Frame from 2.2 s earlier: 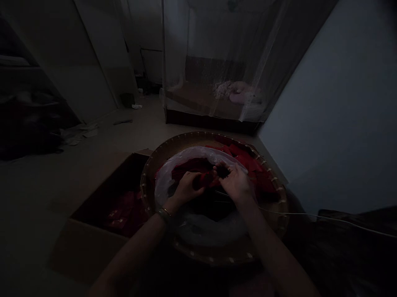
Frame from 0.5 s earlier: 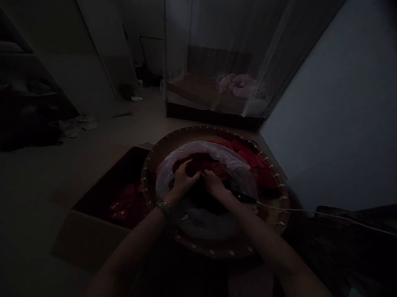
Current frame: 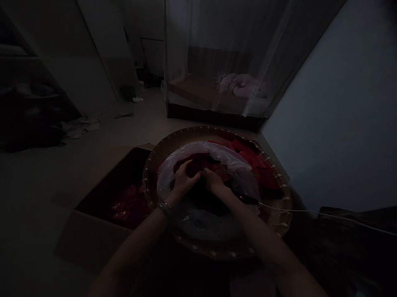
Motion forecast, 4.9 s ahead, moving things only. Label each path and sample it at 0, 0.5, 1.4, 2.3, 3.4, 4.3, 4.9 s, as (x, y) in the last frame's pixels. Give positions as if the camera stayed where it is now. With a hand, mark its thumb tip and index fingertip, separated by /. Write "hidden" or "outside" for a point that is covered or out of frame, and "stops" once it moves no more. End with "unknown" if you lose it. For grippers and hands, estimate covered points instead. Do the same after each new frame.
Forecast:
small red pouch: (195, 168) (197, 170) (203, 176) stops
left hand: (199, 172)/(193, 161) (201, 174)/(196, 162) (205, 182)/(204, 168) (205, 182)/(203, 168) (206, 185)/(207, 170) (199, 170)/(199, 169) (207, 180)/(206, 174)
right hand: (203, 178)/(200, 177) (215, 178)/(215, 174) (211, 166)/(208, 162) (214, 169)/(210, 165) (209, 176)/(208, 174) (211, 179)/(212, 172) (207, 177)/(210, 179)

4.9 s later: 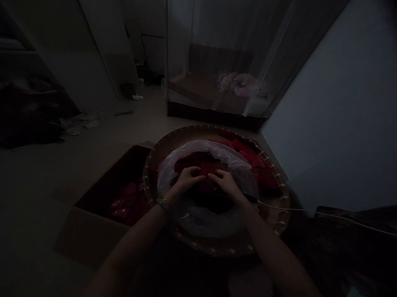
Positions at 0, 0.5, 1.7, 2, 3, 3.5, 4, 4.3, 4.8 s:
left hand: (207, 178)/(206, 173) (204, 175)/(203, 166) (197, 173)/(198, 179) (197, 179)/(204, 177) (202, 184)/(208, 182) (204, 184)/(209, 181) (205, 176)/(205, 173) (208, 181)/(207, 174) (209, 191)/(211, 182)
right hand: (207, 175)/(210, 177) (207, 175)/(207, 175) (208, 185)/(205, 186) (214, 179)/(210, 178) (216, 178)/(206, 174) (214, 171)/(204, 169) (213, 174)/(209, 169) (211, 171)/(211, 171) (217, 181)/(215, 178)

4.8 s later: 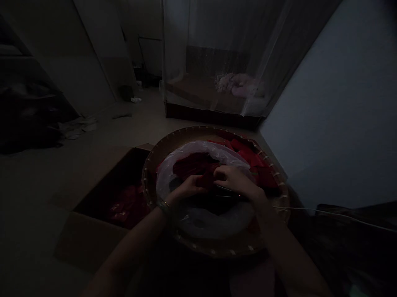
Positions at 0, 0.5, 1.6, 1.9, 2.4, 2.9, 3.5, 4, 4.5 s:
black corded heat sealer: (233, 194) (233, 194) (230, 191) (235, 188) (230, 178) (231, 178) (233, 179) (238, 183) (247, 195)
left hand: (208, 192)/(210, 183) (210, 195)/(212, 186) (210, 191)/(206, 184) (209, 192)/(207, 185) (209, 201)/(211, 193) (211, 202)/(211, 195) (210, 204)/(211, 197) (210, 189)/(206, 182) (210, 200)/(211, 193)
right hand: (215, 182)/(214, 179) (210, 180)/(210, 178) (225, 199)/(221, 184) (227, 195)/(225, 180) (217, 181)/(216, 174) (219, 178)/(218, 173) (220, 180)/(221, 176) (227, 189)/(226, 179) (213, 167)/(215, 171)

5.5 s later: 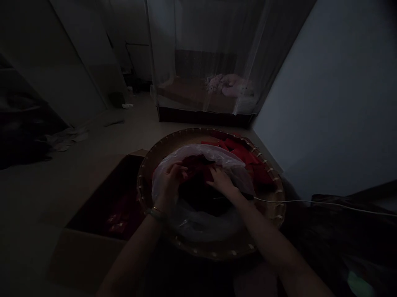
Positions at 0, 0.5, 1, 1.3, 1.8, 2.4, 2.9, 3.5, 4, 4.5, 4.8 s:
small red pouch: hidden (200, 176) (198, 173) (198, 174) (202, 176) (203, 174) (202, 177) (199, 174) (197, 176) (191, 173) (190, 172)
left hand: (178, 164)/(180, 163) (204, 187)/(204, 173) (202, 182)/(203, 182) (203, 183)/(204, 182) (197, 178)/(199, 173) (195, 175)/(197, 172) (200, 185)/(201, 170) (197, 183)/(198, 169) (198, 182)/(197, 171) (193, 176)/(190, 167) (192, 176)/(189, 167)
right hand: (208, 181)/(208, 169) (205, 169)/(203, 170) (205, 173)/(200, 160) (206, 172)/(201, 161) (208, 171)/(207, 174) (205, 175)/(204, 174) (203, 173)/(200, 179) (206, 168)/(198, 171) (210, 167)/(202, 169) (200, 190)/(194, 178) (197, 186)/(192, 178)

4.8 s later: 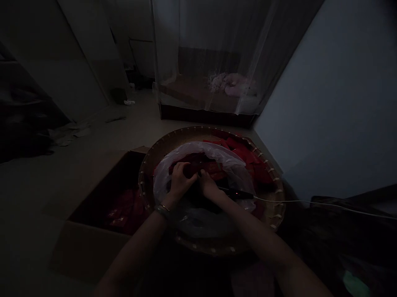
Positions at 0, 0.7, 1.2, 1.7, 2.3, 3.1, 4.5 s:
left hand: (194, 173)/(191, 165) (194, 171)/(190, 164) (194, 171)/(190, 164) (198, 177)/(195, 167) (199, 177)/(194, 167) (199, 179)/(195, 168) (200, 182)/(196, 170)
right hand: (198, 184)/(193, 176) (205, 181)/(202, 174) (206, 179)/(203, 173) (217, 165)/(216, 157) (210, 169)/(204, 159) (206, 172)/(202, 165) (201, 173)/(195, 172)

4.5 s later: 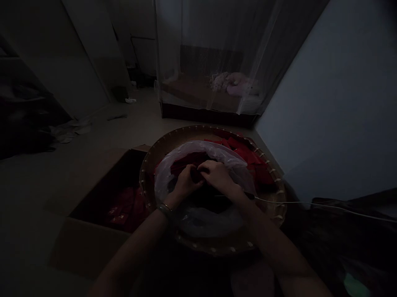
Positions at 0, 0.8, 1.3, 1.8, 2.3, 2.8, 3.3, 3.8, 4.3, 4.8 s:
small red pouch: (197, 174) (197, 175) (196, 172) (194, 173) (195, 172) (195, 173) (204, 170) (209, 175) (206, 181) (205, 183)
left hand: (201, 181)/(197, 169) (201, 181)/(198, 170) (201, 180)/(196, 164) (201, 181)/(194, 161) (200, 180)/(194, 162) (200, 179)/(195, 162) (201, 179)/(199, 167) (205, 182)/(205, 177) (207, 184)/(208, 181) (207, 183)/(208, 180)
right hand: (202, 172)/(196, 171) (204, 174)/(195, 171) (194, 176)/(192, 160) (200, 169)/(195, 168) (201, 169)/(197, 166) (200, 173)/(199, 170) (214, 166)/(210, 163) (209, 170)/(211, 176) (207, 174)/(205, 175) (207, 174)/(208, 178)

